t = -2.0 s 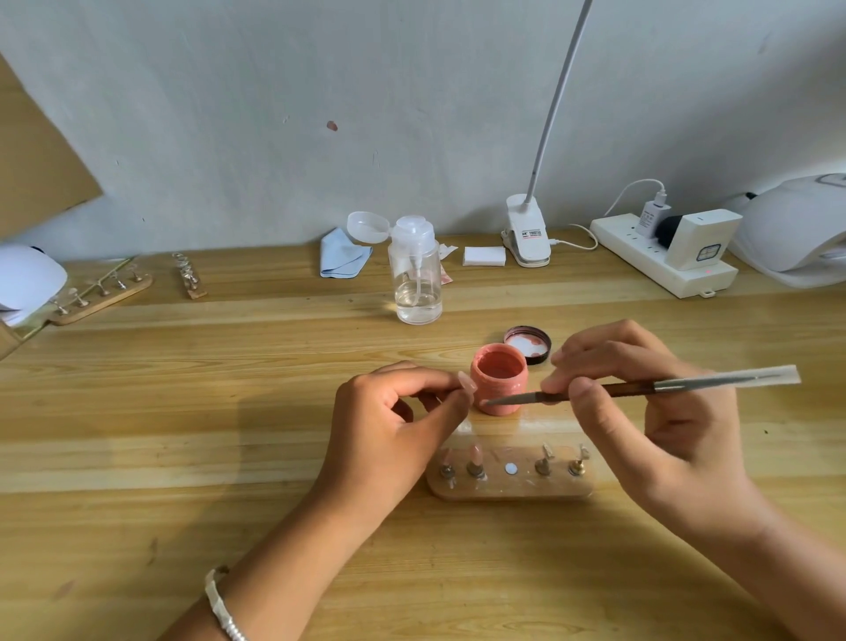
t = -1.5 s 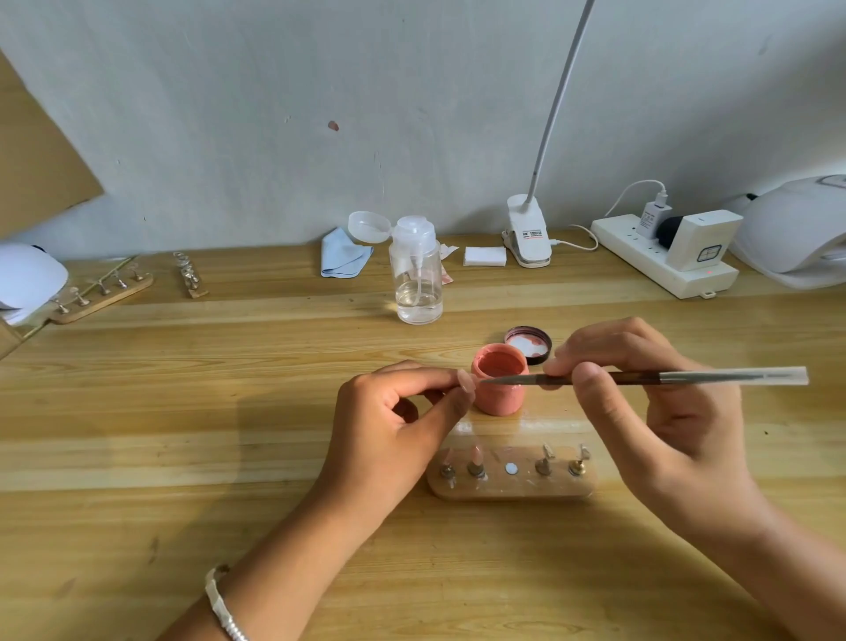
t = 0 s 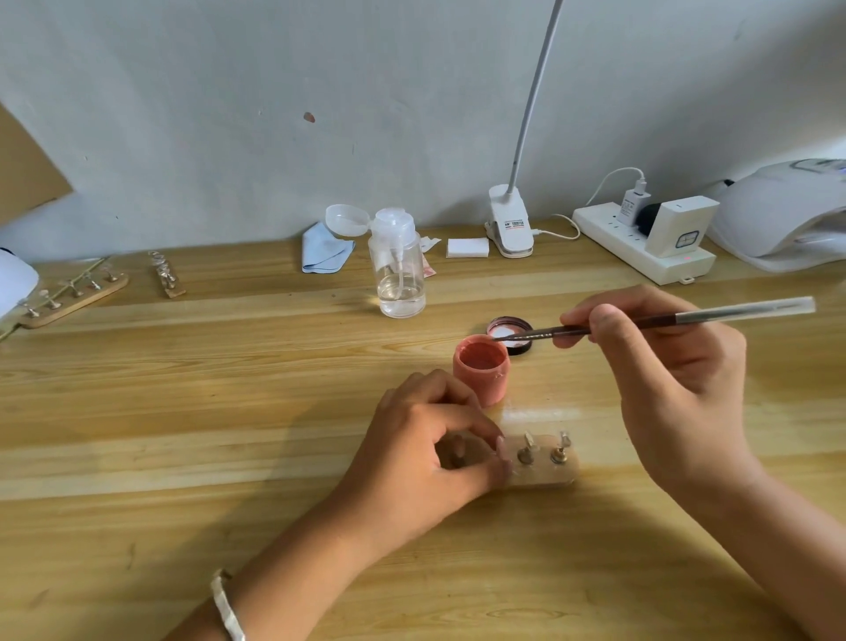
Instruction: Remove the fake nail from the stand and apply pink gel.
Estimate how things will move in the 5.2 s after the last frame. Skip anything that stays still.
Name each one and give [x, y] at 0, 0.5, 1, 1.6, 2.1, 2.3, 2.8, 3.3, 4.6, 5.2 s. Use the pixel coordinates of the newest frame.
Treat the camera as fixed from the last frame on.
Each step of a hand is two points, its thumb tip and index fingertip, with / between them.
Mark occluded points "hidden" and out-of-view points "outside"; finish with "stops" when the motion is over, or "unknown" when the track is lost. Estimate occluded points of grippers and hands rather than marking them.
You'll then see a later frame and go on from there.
nail art brush: [654, 321] [656, 317] [647, 314] [564, 314] [540, 328] [555, 320] [612, 299] [593, 328] [591, 334] [591, 339]
fake nail on metal peg: [501, 449] [473, 450] stops
fake nail on metal peg: [527, 449] [527, 449] [507, 443] [493, 415] [406, 340] [410, 342] [444, 357] [446, 361] stops
wooden nail display stand: [497, 464] [496, 462] [478, 462] stops
left hand: [515, 462]/[506, 446] [519, 497]/[491, 439] [521, 463]/[509, 424] [495, 409]/[492, 412] [421, 347]/[419, 339] [422, 351]/[420, 339] [445, 374]/[445, 357] [452, 381]/[449, 364] [451, 382]/[451, 369] [452, 382]/[452, 371]
right hand: [602, 304]/[570, 320] [604, 299]/[575, 317] [594, 303]/[570, 317] [519, 321]/[514, 339] [504, 337]/[494, 348] [516, 326]/[508, 342] [588, 284]/[559, 301] [551, 323]/[524, 325] [552, 325]/[521, 332] [541, 327]/[518, 333]

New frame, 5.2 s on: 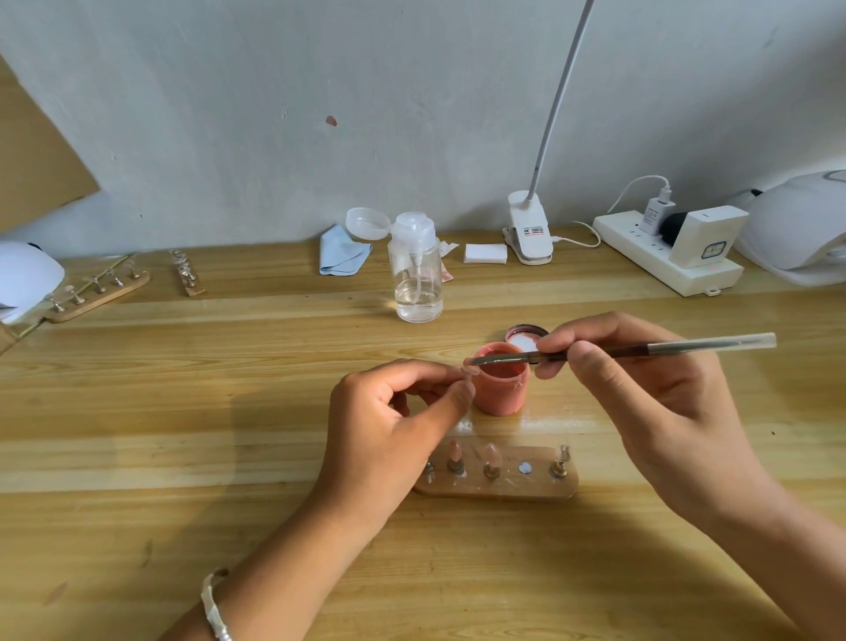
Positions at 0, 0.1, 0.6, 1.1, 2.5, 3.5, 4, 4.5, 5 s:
nail art brush: [621, 352] [621, 352] [620, 355] [618, 355] [624, 352] [644, 350] [635, 351] [635, 342] [640, 334]
left hand: [472, 390]/[473, 379] [472, 391]/[470, 377] [471, 391]/[472, 380] [471, 391]/[472, 380] [471, 382]/[473, 363] [471, 372]/[476, 357] [473, 374]/[477, 358] [475, 388]/[479, 373] [483, 394]/[476, 375]
right hand: [569, 337]/[544, 343] [571, 343]/[543, 346] [566, 345]/[542, 350] [564, 344]/[542, 350] [580, 337]/[546, 341] [587, 343]/[558, 363] [591, 340]/[558, 365] [605, 317]/[557, 336] [614, 317]/[574, 349]

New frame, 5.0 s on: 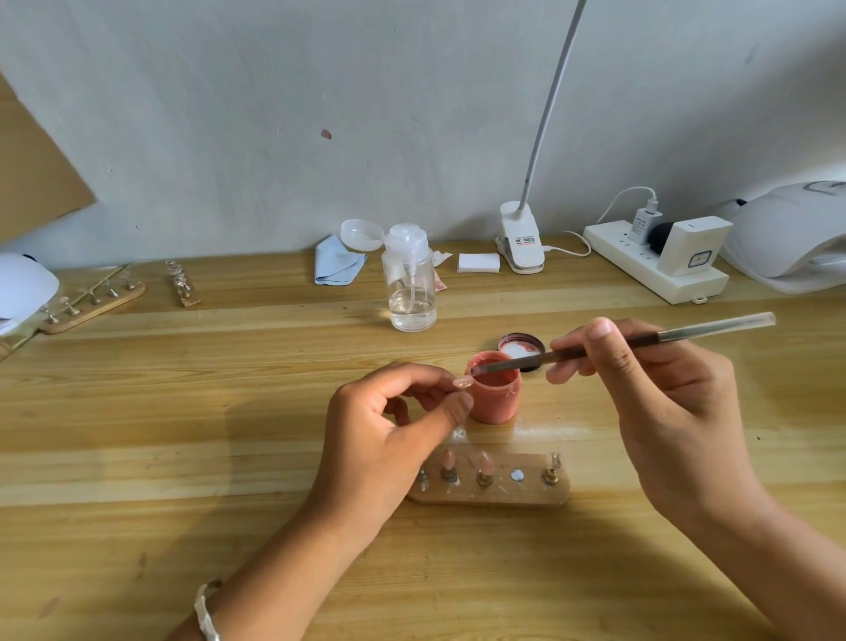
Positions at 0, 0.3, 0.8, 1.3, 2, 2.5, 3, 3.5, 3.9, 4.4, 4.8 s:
nail art brush: [624, 344] [622, 342] [608, 349] [607, 349] [620, 338] [617, 338] [615, 339] [608, 340] stops
fake nail on metal peg: [463, 383] [467, 385] [468, 387] [468, 387] [464, 382] [465, 384] [468, 389] [471, 394] [473, 399] [477, 403] [478, 408]
right hand: [599, 327]/[562, 358] [597, 330]/[562, 358] [580, 337]/[548, 365] [581, 336]/[547, 365] [598, 326]/[563, 353] [600, 323]/[564, 349] [596, 323]/[560, 349] [592, 321]/[555, 344] stops

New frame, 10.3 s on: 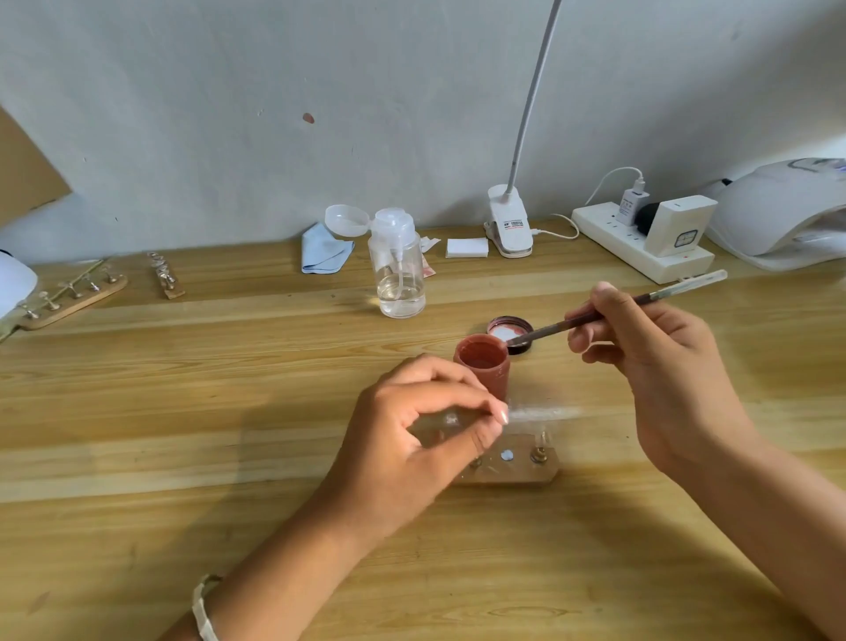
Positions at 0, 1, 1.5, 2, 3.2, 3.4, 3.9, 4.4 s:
nail art brush: [616, 308] [629, 303] [628, 302] [620, 309] [573, 363] [571, 368] [571, 376] [572, 376]
fake nail on metal peg: [500, 414] [518, 448] [506, 445] stops
fake nail on metal peg: [413, 454] [413, 454] [413, 454] [407, 450] [426, 390] stops
left hand: [500, 422]/[504, 413] [536, 458]/[522, 451] [507, 464]/[478, 418] [417, 491]/[429, 439] [434, 401]/[432, 380] stops
right hand: [595, 282]/[565, 317] [609, 275]/[584, 307] [610, 275]/[585, 310] [599, 282]/[577, 317] [523, 358]/[498, 352] [521, 364]/[493, 357] [522, 368]/[492, 372] [519, 368]/[493, 370]

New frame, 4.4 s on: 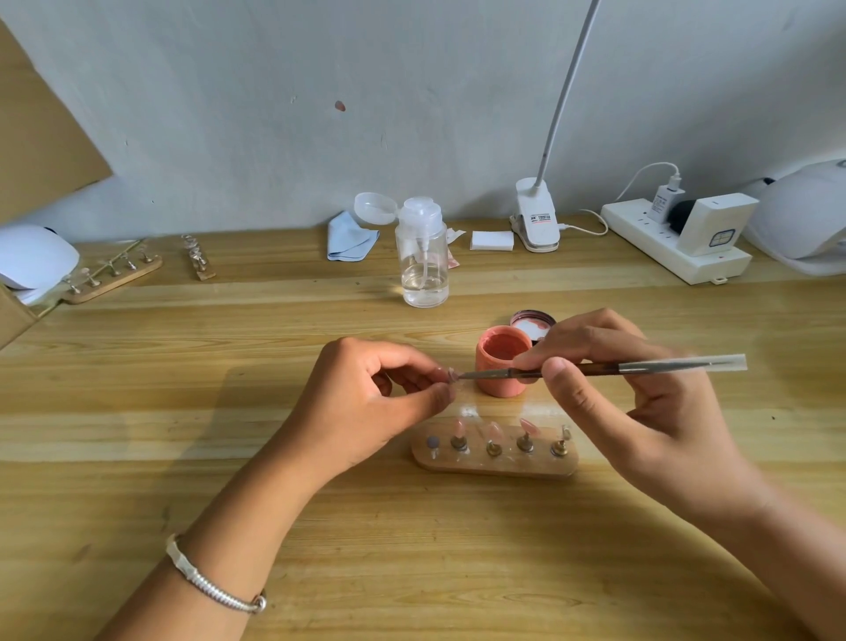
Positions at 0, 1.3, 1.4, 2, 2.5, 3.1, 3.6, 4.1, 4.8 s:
nail art brush: [600, 369] [602, 369] [611, 364] [641, 333] [653, 325] [684, 305] [715, 284] [622, 306] [563, 317]
fake nail on metal peg: [449, 377] [448, 368] [445, 365] [435, 432] stops
fake nail on metal peg: [560, 441] [560, 441] [560, 441] [560, 441] [560, 441] [560, 441] [569, 444] [439, 338] [393, 317]
left hand: [456, 393]/[455, 374] [458, 381]/[460, 367] [456, 378]/[454, 368] [448, 454]/[448, 429] [450, 462]/[443, 433] [516, 456]/[505, 392] [567, 450]/[563, 422] [455, 338]/[433, 307] [412, 318]/[405, 306]
right hand: [546, 358]/[519, 360] [553, 358]/[521, 359] [557, 351]/[528, 355] [585, 315]/[560, 324] [599, 306]/[576, 319] [632, 285]/[603, 300] [674, 268]/[647, 274] [575, 297]/[562, 314] [527, 323]/[529, 337]

